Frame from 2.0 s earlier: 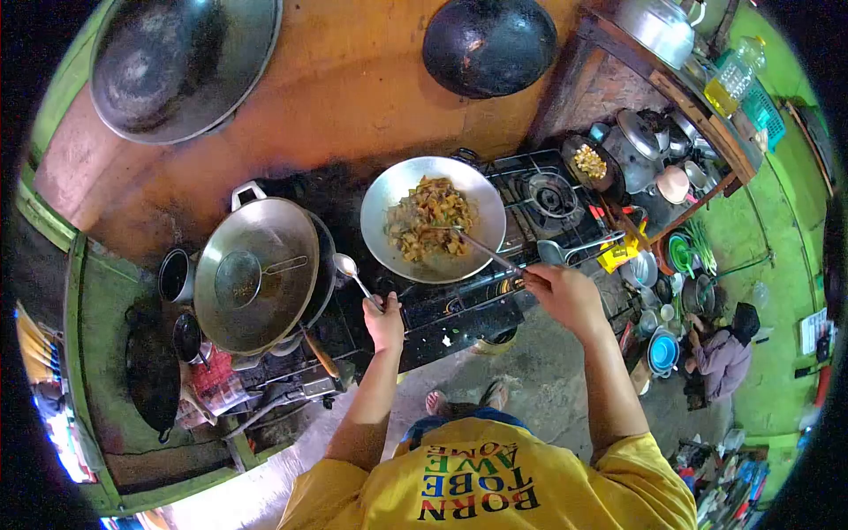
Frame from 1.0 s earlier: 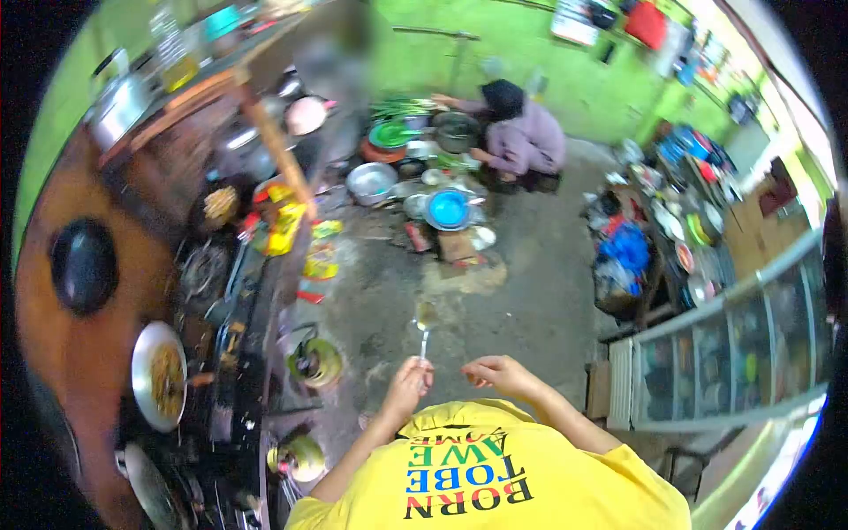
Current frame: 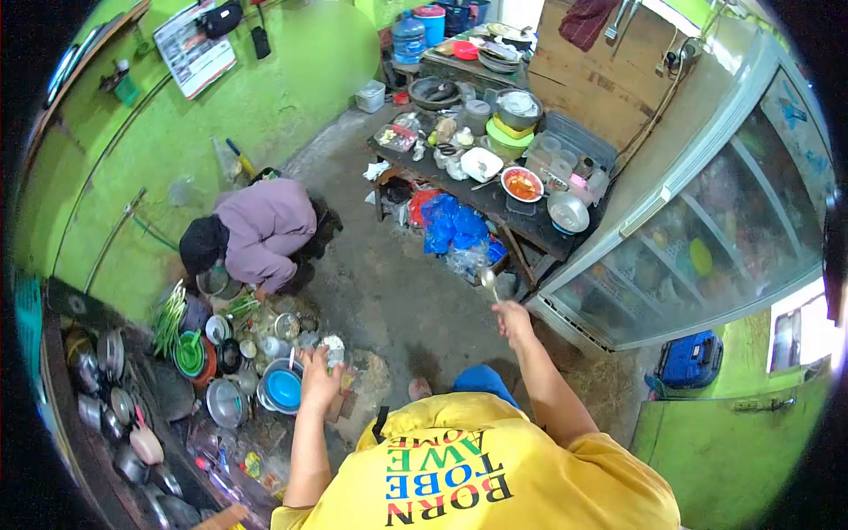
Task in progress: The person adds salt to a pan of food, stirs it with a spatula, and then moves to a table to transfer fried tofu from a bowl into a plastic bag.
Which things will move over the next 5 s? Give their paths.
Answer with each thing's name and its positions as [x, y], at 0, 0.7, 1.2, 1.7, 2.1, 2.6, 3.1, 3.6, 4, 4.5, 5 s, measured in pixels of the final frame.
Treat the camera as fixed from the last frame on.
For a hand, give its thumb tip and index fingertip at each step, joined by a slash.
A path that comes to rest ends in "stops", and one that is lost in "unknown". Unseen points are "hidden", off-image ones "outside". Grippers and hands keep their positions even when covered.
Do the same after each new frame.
metal tablespoon: [493, 289] [522, 226] [535, 195] hidden hidden hidden hidden hidden hidden hidden hidden
clear plastic salt jar: hidden hidden hidden [460, 219] [432, 454] outside outside outside hidden hidden hidden
translucent jar lid: hidden hidden hidden [471, 194] [424, 424] outside outside hidden hidden hidden hidden
small white plastic spoon: hidden hidden hidden hidden [438, 443] outside outside hidden hidden hidden hidden
left hand: [339, 368]/[324, 347] [413, 281]/[404, 281] [428, 280]/[421, 286] [440, 298]/[404, 300] [431, 473]/[404, 467] outside outside unknown
right hand: [499, 304]/[495, 309] [503, 162]/[505, 169] [547, 165]/[560, 155] [467, 199]/[455, 188] [417, 432]/[390, 418] outside outside unknown

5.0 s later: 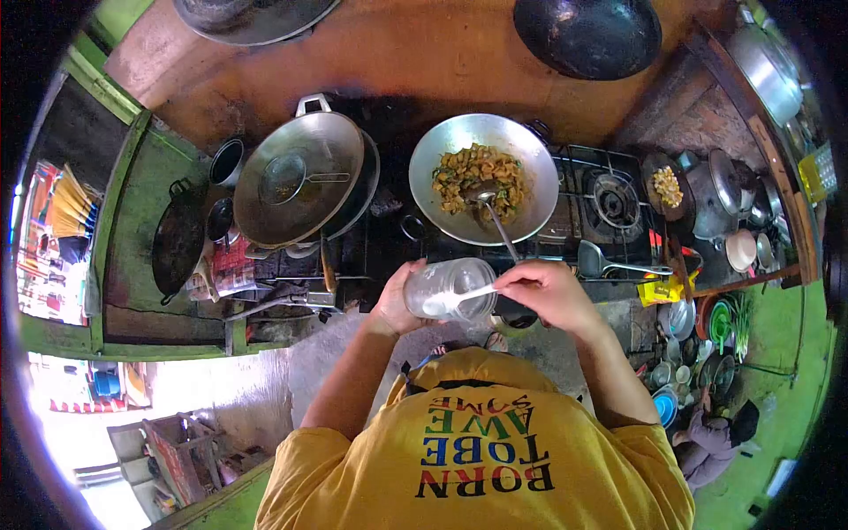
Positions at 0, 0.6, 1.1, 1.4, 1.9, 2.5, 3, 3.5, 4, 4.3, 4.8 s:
clear plastic salt jar: [448, 290] [412, 294] [408, 309] [409, 316] [408, 305] [417, 298] [419, 303] [401, 315] [390, 322] [401, 312] [404, 298]
translucent jar lid: hidden hidden [429, 281] [432, 289] hidden hidden hidden [412, 288] [405, 292] [410, 289] [419, 283]
small white plastic spoon: [468, 294] [512, 218] [417, 317] [414, 325] [434, 304] [436, 285] [422, 296] [408, 314] [395, 329] [410, 328] [483, 244]
left hand: [416, 258]/[448, 266] [380, 281]/[408, 280] [379, 273]/[412, 280] [382, 276]/[413, 285] [380, 282]/[410, 289] [387, 283]/[411, 284] [389, 282]/[419, 285] [369, 284]/[400, 288] [358, 285]/[386, 291] [372, 282]/[403, 288] [375, 285]/[399, 288]
right hand: [508, 291]/[500, 287] [545, 212]/[540, 207] [451, 334]/[444, 327] [443, 345]/[434, 336] [480, 296]/[472, 292] [470, 282]/[467, 276] [456, 299]/[456, 288] [436, 328]/[435, 318] [423, 343]/[419, 332] [432, 329]/[434, 325] [511, 247]/[509, 248]

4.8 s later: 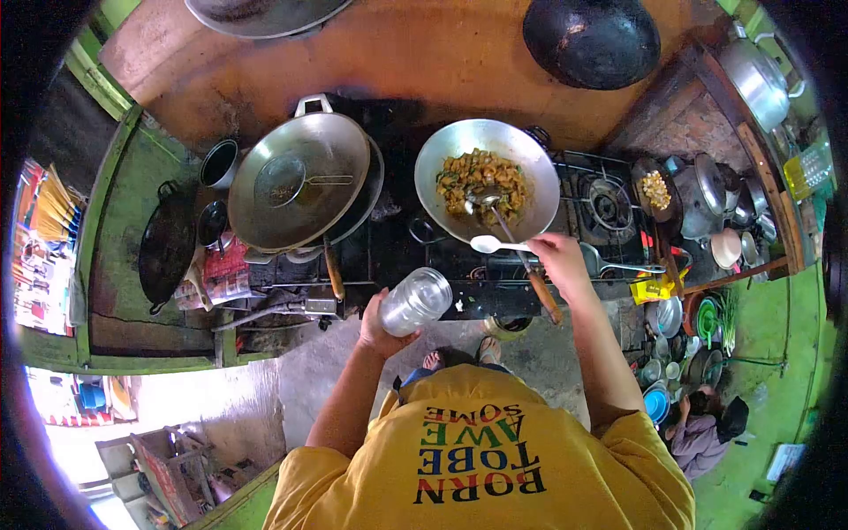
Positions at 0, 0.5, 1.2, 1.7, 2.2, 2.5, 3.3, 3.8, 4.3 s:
metal spatula with wooden handle: [515, 248] [515, 239] [563, 186] [532, 212] [508, 242] [527, 186] [552, 211] [558, 206] [539, 237]
clear plastic salt jar: [415, 302] [410, 280] [405, 242] stops
translucent jar lid: [433, 286] [439, 281] [433, 243] stops
small white plastic spoon: [498, 245] [423, 274] [415, 229] [414, 230] [415, 224] stops
brown stir-fried food: [481, 184] [481, 184] [477, 178] [475, 184] [478, 191] [480, 185] [495, 179] [488, 184] [499, 183]
left hand: [384, 290]/[408, 292] [381, 270]/[409, 263] [376, 238]/[407, 230] [375, 240]/[409, 230] [378, 235]/[411, 227] stops
right hand: [526, 248]/[522, 249] [533, 294]/[546, 268] [602, 210]/[604, 219] [557, 245]/[557, 242] [535, 283]/[540, 280] [548, 238]/[555, 231] [589, 246]/[590, 238] [570, 226]/[572, 235] [573, 288]/[574, 273]

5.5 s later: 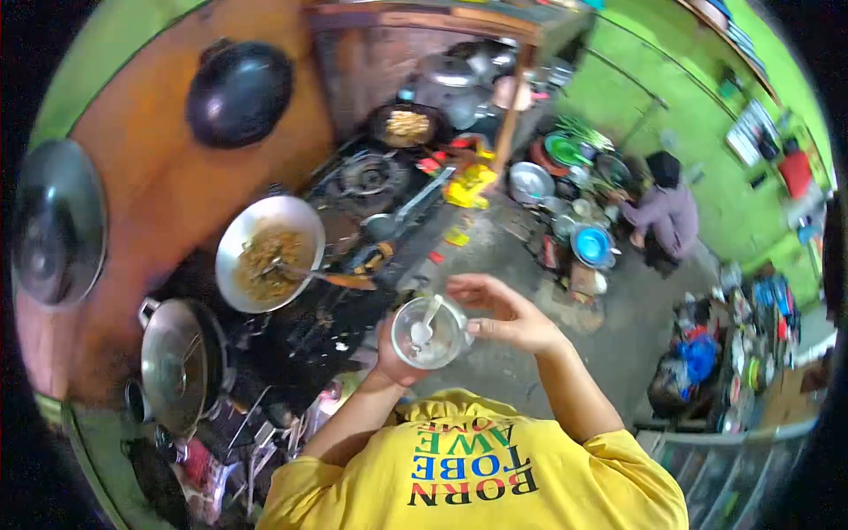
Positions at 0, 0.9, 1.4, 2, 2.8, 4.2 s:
clear plastic salt jar: [427, 333] [701, 403] [743, 357] [758, 347] [763, 367] hidden
translucent jar lid: [450, 325] [717, 404] [754, 367] [767, 353] [765, 374] hidden
small white plastic spoon: [427, 321] [701, 406] hidden hidden hidden hidden
left hand: [401, 315]/[436, 309] [696, 379]/[696, 400] [741, 343]/[735, 358] [756, 339]/[750, 351] [762, 347]/[749, 356] [664, 337]/[656, 338]
right hand: [472, 330]/[456, 283] [713, 426]/[724, 397] [751, 365]/[755, 358] [766, 353]/[768, 348] [767, 371]/[767, 375] [737, 417]/[738, 418]

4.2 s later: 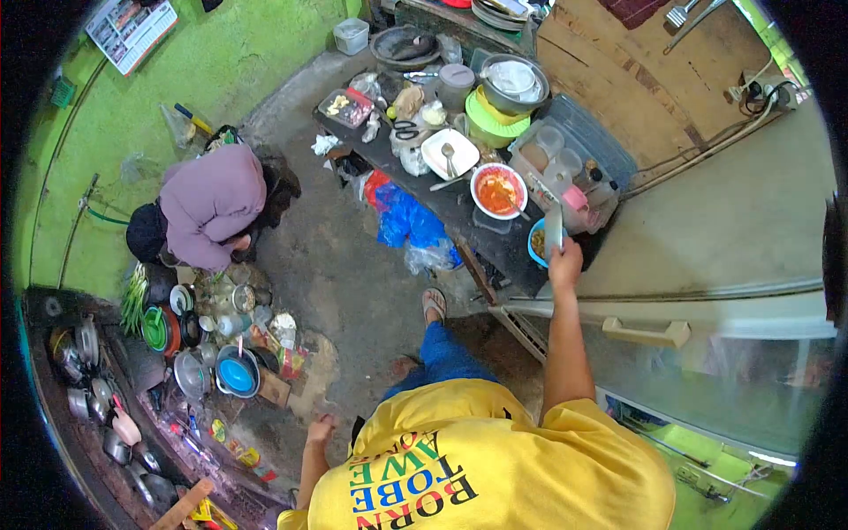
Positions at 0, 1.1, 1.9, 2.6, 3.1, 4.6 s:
metal tablespoon: [514, 205] [502, 188] [512, 203] stops
metal tablespoon: [449, 159] [449, 159] [456, 198] hidden hidden hidden
left hand: [329, 414]/[331, 416] [358, 402]/[358, 403] [387, 424]/[384, 424] [394, 444]/[396, 444] [351, 508]/[359, 500] [218, 526]/[219, 525]
right hand: [555, 247]/[560, 242] [501, 191]/[503, 195] [447, 211]/[446, 217] [427, 183]/[430, 183] [376, 281]/[382, 263] [281, 446]/[285, 438]

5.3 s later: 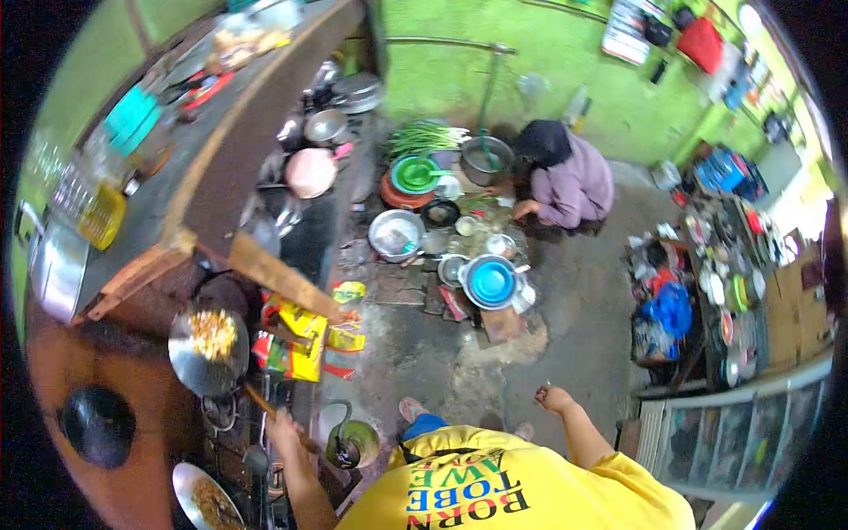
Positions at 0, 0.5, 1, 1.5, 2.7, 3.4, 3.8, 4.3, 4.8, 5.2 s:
large metal skimmer with wooden handle: [209, 351] [434, 377] [644, 250] [714, 244] [720, 264] stops
fried tofu cubes: [211, 334] [442, 365] [649, 249] [719, 247] [721, 268] [721, 267] [722, 268] [724, 266] [722, 275] hidden
left hand: [280, 408]/[279, 410] [468, 464]/[468, 471] [620, 333]/[618, 331] [689, 270]/[687, 268] [706, 272]/[702, 269] stops
right hand: [536, 393]/[538, 393] [631, 435]/[631, 435] [630, 414]/[628, 417] [685, 387]/[685, 393] [718, 279]/[723, 278] [721, 271]/[725, 273] [719, 276]/[724, 275] [723, 283]/[727, 281] [721, 273]/[724, 274] [721, 282]/[723, 282]

